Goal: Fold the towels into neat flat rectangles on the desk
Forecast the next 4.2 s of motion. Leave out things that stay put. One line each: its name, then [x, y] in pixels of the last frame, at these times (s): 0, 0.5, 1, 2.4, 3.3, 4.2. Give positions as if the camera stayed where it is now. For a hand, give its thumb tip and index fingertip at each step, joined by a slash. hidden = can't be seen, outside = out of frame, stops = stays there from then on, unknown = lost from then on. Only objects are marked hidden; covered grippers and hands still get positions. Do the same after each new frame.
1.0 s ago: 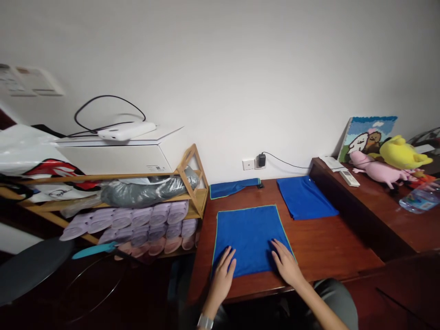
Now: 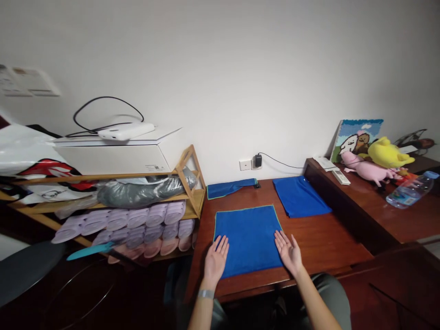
blue towel with green trim: [247, 239] [249, 242] [248, 243] stops
left hand: [217, 243]/[219, 234] [231, 235]/[234, 227] [208, 248]/[210, 238] [208, 231]/[208, 223] [226, 222]/[229, 215] [219, 247]/[221, 237]
right hand: [288, 234]/[281, 229] [273, 231]/[266, 227] [285, 231]/[279, 225] [286, 220]/[280, 216] [274, 217]/[267, 213] [289, 235]/[280, 231]

